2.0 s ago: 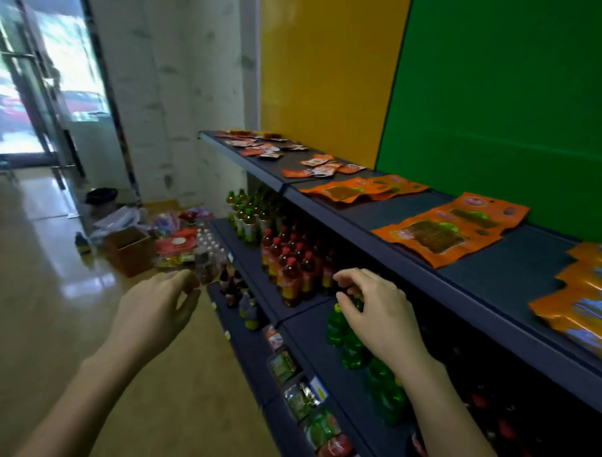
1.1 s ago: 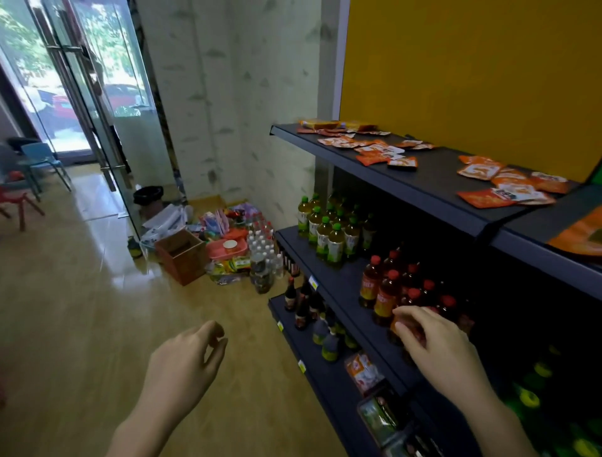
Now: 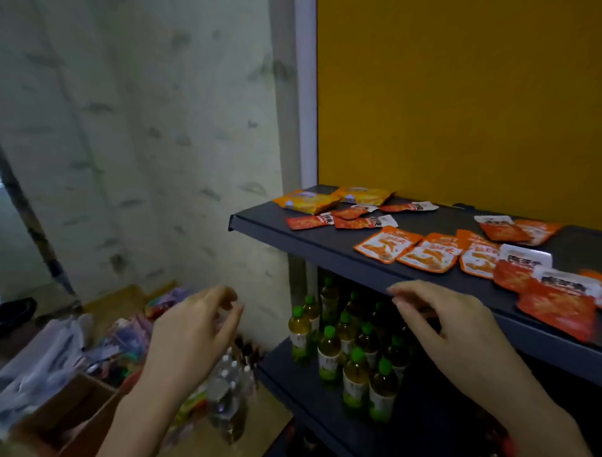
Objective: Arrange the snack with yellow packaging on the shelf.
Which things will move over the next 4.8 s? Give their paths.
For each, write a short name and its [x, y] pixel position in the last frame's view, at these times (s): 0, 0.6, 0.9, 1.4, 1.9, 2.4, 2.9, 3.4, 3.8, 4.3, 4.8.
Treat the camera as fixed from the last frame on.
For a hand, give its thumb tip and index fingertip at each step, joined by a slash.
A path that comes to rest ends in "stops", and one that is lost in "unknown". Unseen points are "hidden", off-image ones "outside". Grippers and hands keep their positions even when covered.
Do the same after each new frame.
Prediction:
yellow Cal Cheese wafer pack: [307, 201] [307, 201] [312, 198] [313, 205] [308, 200] [301, 168] [394, 237] outside hidden hidden hidden
yellow Cal Cheese wafer pack: [362, 195] [362, 195] [362, 191] [370, 201] [371, 190] [416, 146] outside hidden hidden hidden hidden
left hand: [243, 304]/[235, 310] [294, 194]/[283, 189] [311, 192]/[298, 195] [312, 198]/[301, 203] [307, 195]/[300, 193] [291, 158]/[290, 158] [371, 213]/[381, 208] outside unknown
right hand: [395, 301]/[378, 289] [368, 179]/[376, 175] [360, 171]/[381, 186] [355, 189]/[391, 190] [359, 179]/[381, 179] [409, 131]/[427, 135] outside unknown

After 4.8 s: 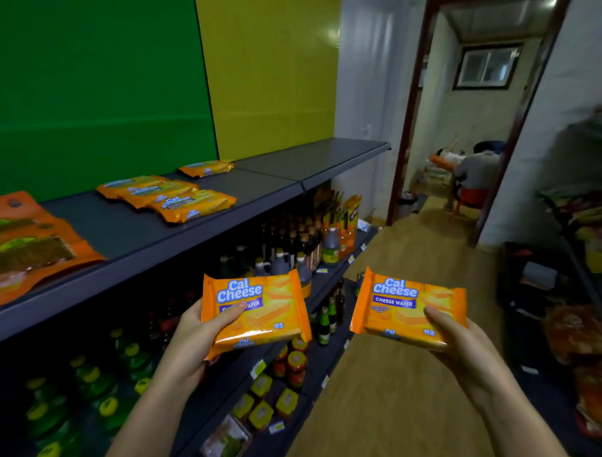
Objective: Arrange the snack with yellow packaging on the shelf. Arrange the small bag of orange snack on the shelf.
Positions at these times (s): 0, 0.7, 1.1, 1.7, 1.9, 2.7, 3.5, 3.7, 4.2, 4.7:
yellow Cal Cheese wafer pack: [256, 311] [280, 189] [244, 170] [226, 179] [225, 178] [213, 178] [213, 178] [213, 178] hidden hidden
yellow Cal Cheese wafer pack: [409, 309] [370, 178] [318, 149] [281, 169] [273, 175] [260, 177] [289, 164] [289, 164] hidden hidden
left hand: [246, 301]/[241, 294] [288, 175]/[283, 173] [254, 157]/[243, 160] [232, 163]/[211, 178] [229, 166]/[210, 179] [229, 155]/[220, 164] [264, 329]/[263, 336] [284, 397]/[268, 415] unknown
right hand: [423, 306]/[419, 303] [378, 173]/[379, 172] [325, 143]/[325, 144] [284, 165]/[276, 164] [276, 170]/[270, 169] [267, 163]/[266, 159] [270, 209]/[264, 209] [260, 254]/[250, 259] [110, 430]/[79, 439] outside

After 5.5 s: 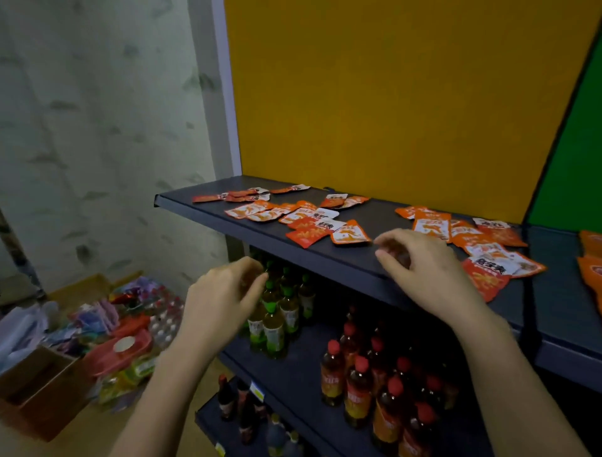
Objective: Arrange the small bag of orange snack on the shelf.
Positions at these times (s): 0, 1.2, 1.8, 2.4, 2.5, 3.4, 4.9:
small orange-and-white snack packet: [431, 226] [381, 236] [383, 238] [400, 221] [426, 208] [438, 234] hidden
small orange-and-white snack packet: [465, 233] [465, 233] [465, 233] [465, 233] [464, 234] [454, 242] hidden
small orange-and-white snack packet: [248, 209] [254, 206] [273, 210] [270, 197] [273, 191] [291, 199] outside
small orange-and-white snack packet: [271, 213] [271, 213] [277, 212] [275, 201] [278, 198] [293, 205] outside
small orange-and-white snack packet: [298, 213] [298, 213] [298, 213] [298, 213] [298, 213] [301, 213] outside
left hand: [270, 270]/[264, 270] [266, 208]/[245, 211] [281, 209]/[266, 209] [280, 203]/[278, 197] [283, 196]/[281, 192] [300, 208]/[295, 200] outside
right hand: [376, 248]/[370, 242] [351, 229]/[371, 224] [353, 229]/[375, 221] [374, 216]/[388, 205] [395, 203]/[411, 193] [413, 219]/[445, 220] unknown

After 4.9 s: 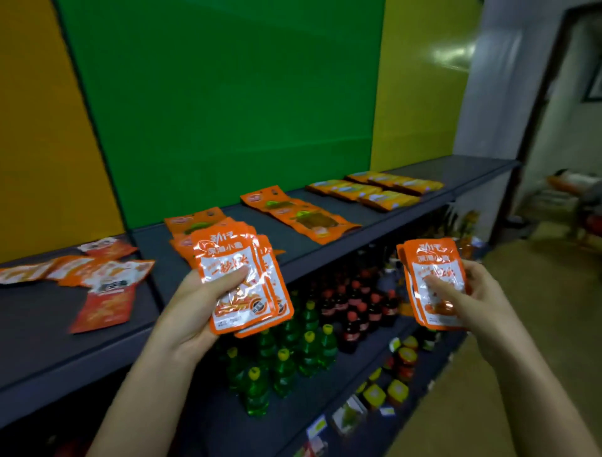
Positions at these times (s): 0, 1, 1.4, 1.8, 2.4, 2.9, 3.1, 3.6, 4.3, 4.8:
small orange-and-white snack packet: [437, 283] [581, 255] [553, 235] [526, 192] [455, 147] [403, 168] [397, 171] stops
small orange-and-white snack packet: [414, 285] [563, 255] [541, 233] [526, 194] [466, 146] [420, 146] [417, 148] [419, 150] [424, 153] [424, 172]
small orange-and-white snack packet: [233, 279] [476, 244] [494, 235] [507, 199] [439, 155] [397, 153] [395, 155] [400, 156] [409, 155] [406, 157]
small orange-and-white snack packet: [256, 285] [483, 251] [500, 242] [513, 206] [447, 158] hidden hidden hidden [416, 156] [413, 157]
small orange-and-white snack packet: [270, 292] [490, 257] [506, 245] [520, 212] [448, 164] hidden hidden hidden [416, 160] [413, 161]
left hand: [255, 272]/[252, 256] [484, 243]/[485, 240] [502, 234]/[500, 233] [511, 191]/[510, 192] [445, 149]/[447, 146] [404, 150]/[405, 149] [402, 151]/[402, 151] [406, 153]/[407, 152] [414, 151]/[415, 150] [411, 153]/[412, 152]
right hand: [424, 276]/[435, 265] [573, 250]/[583, 247] [546, 231]/[550, 230] [521, 189]/[520, 185] [451, 145]/[448, 142] [402, 165]/[397, 168] [397, 166]/[395, 172] [396, 165]/[396, 164] [417, 150]/[417, 158] [415, 169]/[427, 171]

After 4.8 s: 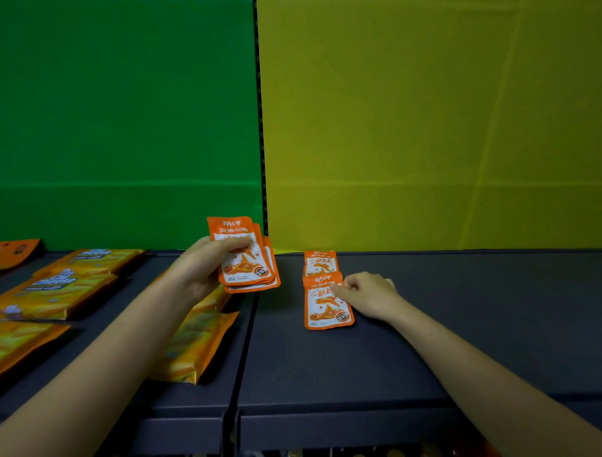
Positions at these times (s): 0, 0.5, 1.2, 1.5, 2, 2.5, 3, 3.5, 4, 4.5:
small orange-and-white snack packet: [239, 251] [241, 259] [291, 277] [327, 328] [330, 353] stops
small orange-and-white snack packet: [251, 257] [254, 266] [262, 288] [224, 269] [238, 272] [323, 279] [422, 267] [421, 261] [410, 263] [402, 263]
small orange-and-white snack packet: [262, 266] [263, 275] [270, 316] [226, 293] [239, 297] [322, 310] [413, 284] [413, 311] [440, 309] [438, 306]
left hand: [255, 243]/[255, 242] [258, 252]/[259, 251] [273, 258]/[288, 272] [224, 259]/[231, 268] [240, 259]/[244, 271] [323, 259]/[329, 269] [404, 254]/[414, 256] [405, 295]/[400, 290] [432, 286]/[420, 289] [427, 279]/[401, 273]
right hand: [329, 280]/[355, 296] [330, 267]/[352, 285] [291, 280]/[302, 297] [332, 318]/[337, 340] [332, 341]/[367, 361] [352, 257]/[360, 291] [428, 259]/[441, 270] [424, 254]/[446, 265] [420, 254]/[427, 261] [409, 255]/[423, 265]

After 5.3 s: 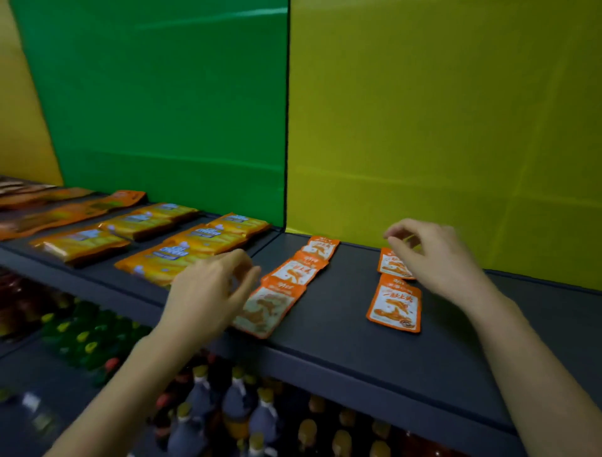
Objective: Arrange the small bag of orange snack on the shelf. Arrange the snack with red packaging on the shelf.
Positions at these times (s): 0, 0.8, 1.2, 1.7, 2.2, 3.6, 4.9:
left hand: [262, 271]/[252, 274] outside outside outside outside outside outside
right hand: [387, 238]/[381, 240] outside outside outside outside outside outside

